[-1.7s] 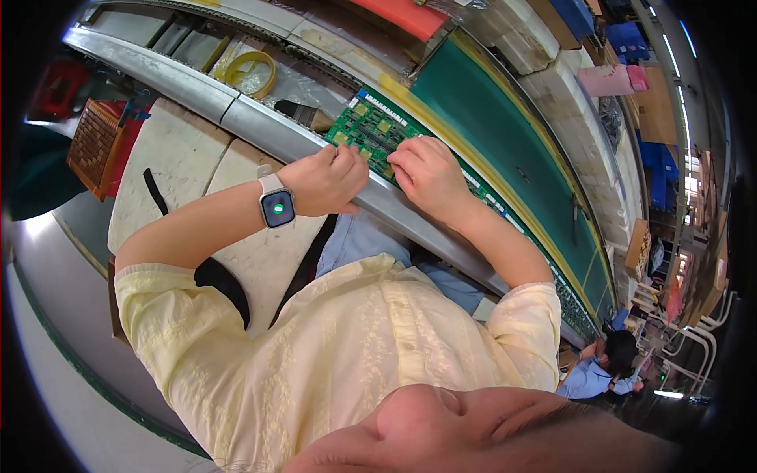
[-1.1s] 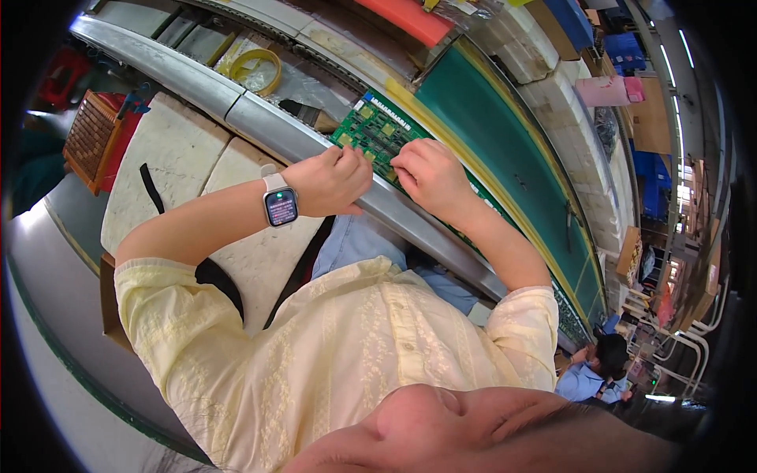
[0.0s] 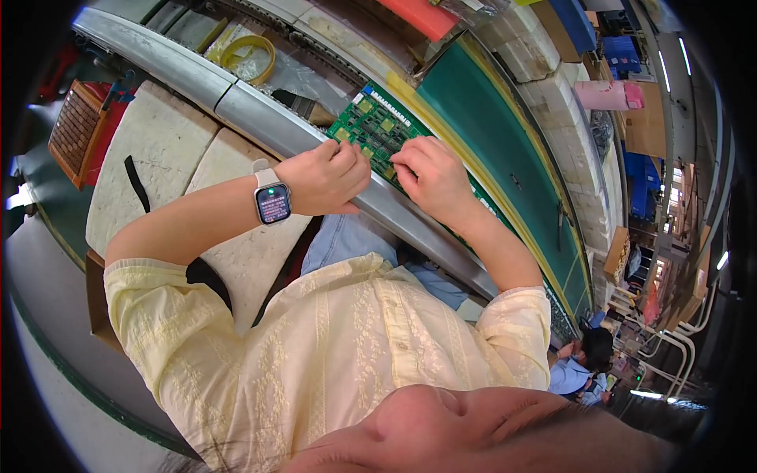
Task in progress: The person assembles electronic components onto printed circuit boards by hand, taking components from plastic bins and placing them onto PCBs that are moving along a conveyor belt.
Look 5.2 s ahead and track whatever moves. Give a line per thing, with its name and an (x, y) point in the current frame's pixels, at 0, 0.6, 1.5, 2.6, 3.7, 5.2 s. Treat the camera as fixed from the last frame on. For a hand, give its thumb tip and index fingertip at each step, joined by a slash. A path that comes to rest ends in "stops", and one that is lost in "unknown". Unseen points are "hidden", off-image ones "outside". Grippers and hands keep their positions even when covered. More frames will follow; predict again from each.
right hand: (397, 166)/(398, 160) (400, 170)/(401, 165) (406, 165)/(403, 160) (385, 155)/(381, 152) (389, 173)/(378, 154) (463, 240)/(468, 231)

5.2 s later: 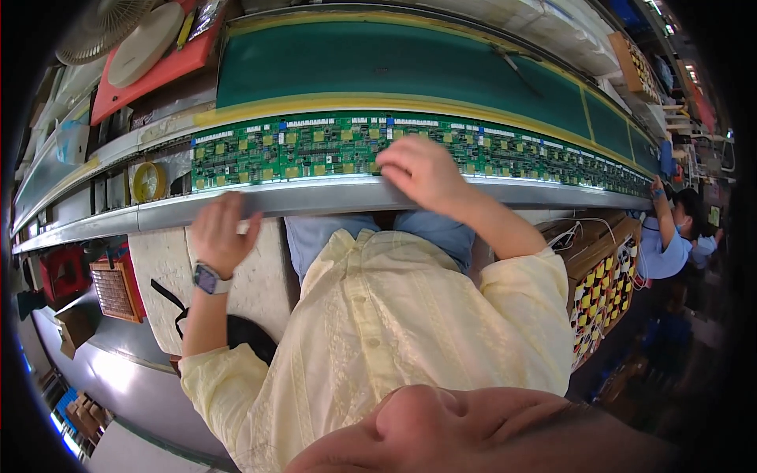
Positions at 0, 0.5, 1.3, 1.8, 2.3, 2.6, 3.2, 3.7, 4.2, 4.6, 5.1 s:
small black electronic component: hidden hidden (370, 200) (369, 198) (364, 192) (359, 154) (357, 149) (360, 149) (363, 149) (368, 176) (381, 200)
left hand: (260, 215)/(241, 193) (351, 215)/(362, 196) (352, 214)/(363, 199) (354, 214)/(363, 196) (347, 206)/(355, 186) (327, 188)/(327, 169) (339, 189)/(333, 171) (341, 189)/(336, 169) unknown
right hand: (384, 168)/(379, 156) (373, 203)/(356, 183) (385, 215)/(374, 200) (384, 213)/(372, 199) (376, 199)/(373, 189) (364, 162)/(363, 155) (363, 153)/(364, 151) (363, 153)/(367, 149) (367, 153)/(369, 148) (376, 183)/(368, 173) (386, 207)/(386, 196)

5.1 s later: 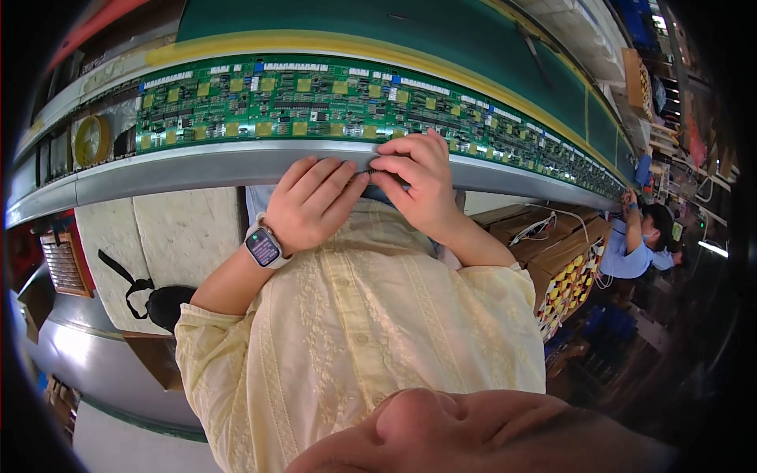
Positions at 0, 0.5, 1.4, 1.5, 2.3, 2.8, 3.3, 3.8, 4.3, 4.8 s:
small black electronic component: (369, 169) (365, 172) (366, 165) (367, 164) (367, 167) (354, 108) stops
left hand: (342, 192)/(360, 174) (342, 190)/(359, 171) (345, 188)/(362, 165) (346, 187)/(362, 164) (357, 179)/(358, 160) (273, 134)/(257, 106) (270, 131)/(257, 107) unknown
right hand: (373, 178)/(376, 166) (376, 189)/(369, 175) (377, 185)/(371, 167) (376, 185)/(373, 166) (368, 177)/(368, 158) (360, 118)/(360, 109) (362, 113)/(360, 106) stops

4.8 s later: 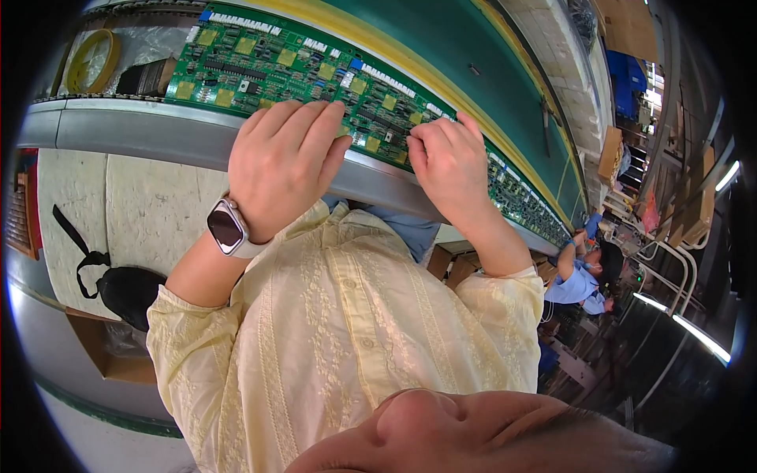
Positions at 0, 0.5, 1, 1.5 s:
small black electronic component: (409, 135) (408, 134) (398, 174) (384, 186)
right hand: (411, 140)/(415, 137) (411, 139)/(415, 135) (405, 171)/(412, 168) (387, 198)/(392, 189)

